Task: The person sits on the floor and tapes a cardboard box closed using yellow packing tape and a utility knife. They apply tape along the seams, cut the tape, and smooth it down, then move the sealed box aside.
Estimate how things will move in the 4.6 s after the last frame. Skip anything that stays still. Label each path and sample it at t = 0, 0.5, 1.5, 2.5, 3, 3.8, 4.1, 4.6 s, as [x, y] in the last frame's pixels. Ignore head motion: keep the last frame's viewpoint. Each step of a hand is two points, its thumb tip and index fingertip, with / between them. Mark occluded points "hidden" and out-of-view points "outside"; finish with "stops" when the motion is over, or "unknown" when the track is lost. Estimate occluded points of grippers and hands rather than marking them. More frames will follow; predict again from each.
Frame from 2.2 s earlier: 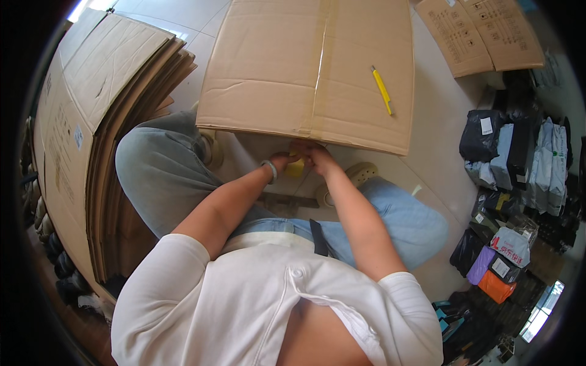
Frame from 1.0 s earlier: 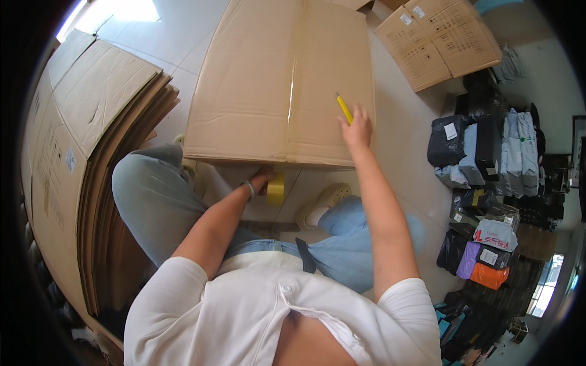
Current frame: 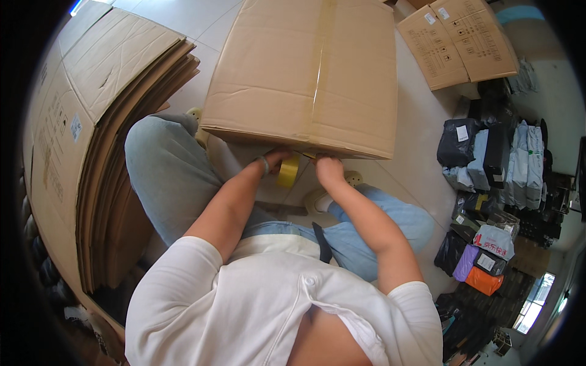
yellow packing tape roll: [288, 171] [285, 172] [279, 176] [270, 178] [284, 219] [284, 221] [282, 218] [280, 214]
yellow utility knife: [311, 156] [309, 155] [295, 158] [293, 135] [302, 182] [312, 192] [313, 185] [313, 185]
left hand: [291, 154]/[291, 156] [291, 159]/[293, 157] [288, 165]/[285, 160] [267, 158]/[269, 149] [286, 201]/[287, 185] [286, 208]/[274, 170] stops
right hand: [310, 162]/[320, 161] [316, 159]/[317, 159] [305, 165]/[307, 164] [293, 145]/[300, 145] [296, 201]/[302, 188] [300, 202]/[298, 194] [299, 200]/[297, 191] [293, 201]/[291, 191]

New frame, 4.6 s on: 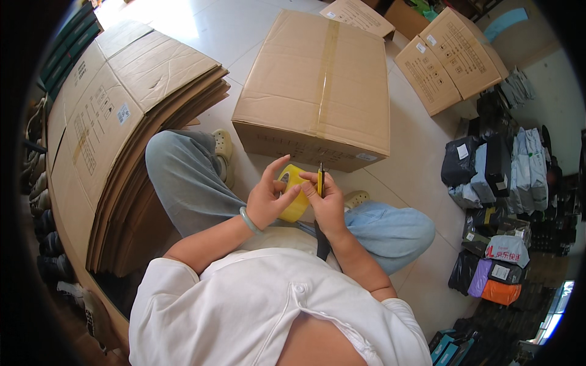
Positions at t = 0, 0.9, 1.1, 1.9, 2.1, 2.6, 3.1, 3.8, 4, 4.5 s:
yellow packing tape roll: [292, 193] [282, 187] [218, 185] [115, 325] [115, 326] [115, 326] [115, 326] [115, 326] [115, 326] hidden
yellow utility knife: [320, 181] [346, 162] [334, 183] [297, 180] [227, 188] [88, 270] hidden hidden hidden hidden
left hand: [297, 191]/[286, 159] [289, 190]/[265, 149] [241, 188]/[197, 137] [109, 294]/[91, 292] [194, 215]/[191, 197] [92, 267]/[90, 271] [105, 283]/[100, 290] [315, 134]/[315, 110] [329, 141]/[330, 118] [259, 102]/[250, 89]
right hand: [303, 183]/[302, 177] [333, 170]/[338, 156] [343, 169]/[330, 181] [296, 187]/[293, 167] [246, 206]/[241, 177] [296, 166]/[293, 160] [329, 150]/[328, 144] [384, 148]/[397, 156] [380, 150]/[382, 158] [373, 182]/[362, 185]

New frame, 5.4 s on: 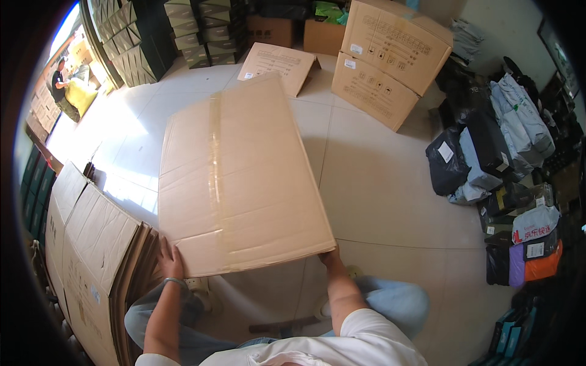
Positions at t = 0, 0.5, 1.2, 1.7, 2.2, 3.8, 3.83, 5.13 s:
taped cardboard box: [238, 178] [267, 179] [286, 189] [315, 194] [265, 202] [267, 198] [268, 201] [245, 249]
left hand: [174, 248]/[162, 237] [180, 248]/[180, 242] [183, 239]/[186, 232] [204, 244]/[206, 237] [175, 255]/[190, 245] [190, 258]/[203, 259] [193, 259]/[205, 260] [164, 325]/[184, 327]
right hand: [327, 237]/[318, 235] [378, 217]/[366, 209] [409, 235]/[402, 228] [430, 246]/[422, 237] [344, 285]/[350, 273] [311, 258]/[315, 265] [310, 260]/[315, 266] [419, 222]/[414, 225]

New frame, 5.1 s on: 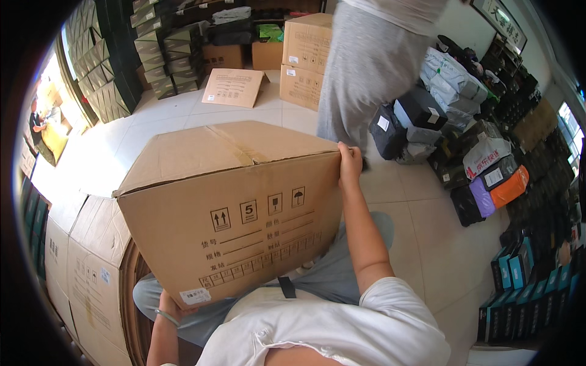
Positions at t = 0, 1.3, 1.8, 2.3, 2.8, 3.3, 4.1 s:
taped cardboard box: [233, 210] [315, 41] outside stops
left hand: [172, 278]/[189, 283] [186, 157]/[192, 149] [282, 54]/[281, 56] [231, 210]/[236, 206] [146, 300]/[145, 294] [128, 314]/[112, 307] [112, 318]/[100, 308]
right hand: [343, 143]/[344, 150] [493, 122]/[487, 124] [424, 25]/[438, 35] [349, 127]/[357, 117] [280, 214]/[277, 211] [283, 226]/[279, 221] [284, 223]/[280, 218]

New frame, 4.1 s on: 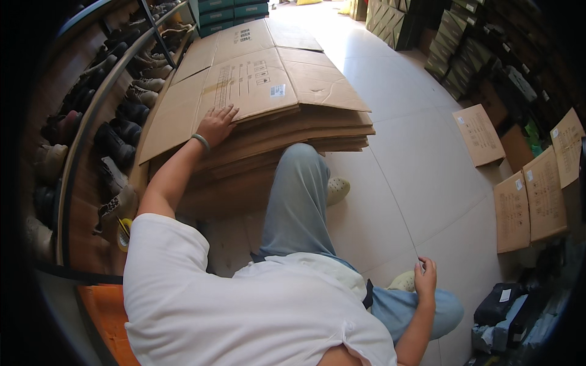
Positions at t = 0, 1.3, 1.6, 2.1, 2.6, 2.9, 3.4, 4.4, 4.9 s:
untaped folding cardboard box: [252, 78] [290, 58] [294, 61] [288, 79] [299, 81] [295, 13] [277, 111] [302, 153] [365, 150]
left hand: [234, 124]/[237, 107] [240, 38]/[226, 34] [222, 43]/[207, 39] [198, 86]/[185, 73] [191, 43]/[181, 35] unknown
right hand: [419, 265]/[421, 259] [236, 148]/[245, 105] [307, 135]/[330, 112] [329, 128]/[342, 145] [327, 102]/[324, 93] [431, 9]/outside [459, 154]/[477, 157] [429, 229]/[419, 219] [408, 271]/[404, 271]

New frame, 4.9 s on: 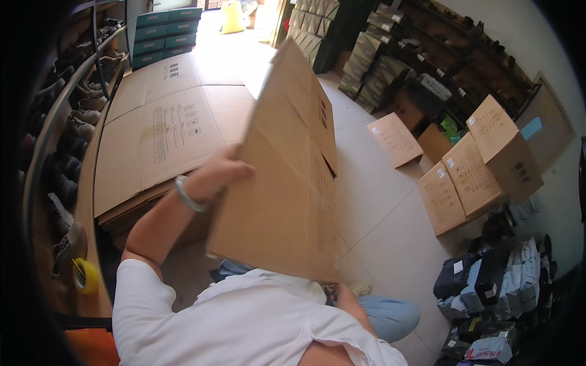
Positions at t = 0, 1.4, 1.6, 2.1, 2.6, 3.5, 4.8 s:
untaped folding cardboard box: [284, 174] [354, 205] [363, 212] [395, 209] [411, 217] [379, 213] [391, 201]
left hand: [254, 171]/[263, 154] [349, 183]/[338, 185] [330, 169]/[324, 172] [323, 131]/[317, 140] [342, 123]/[337, 133] [343, 167]/[336, 175] [320, 176]/[331, 170]
right hand: [350, 272]/[346, 273] [381, 197]/[386, 202] [407, 218]/[409, 221] [469, 262]/[467, 259] [496, 265]/[493, 265] [452, 260]/[451, 262] [457, 234]/[464, 226]

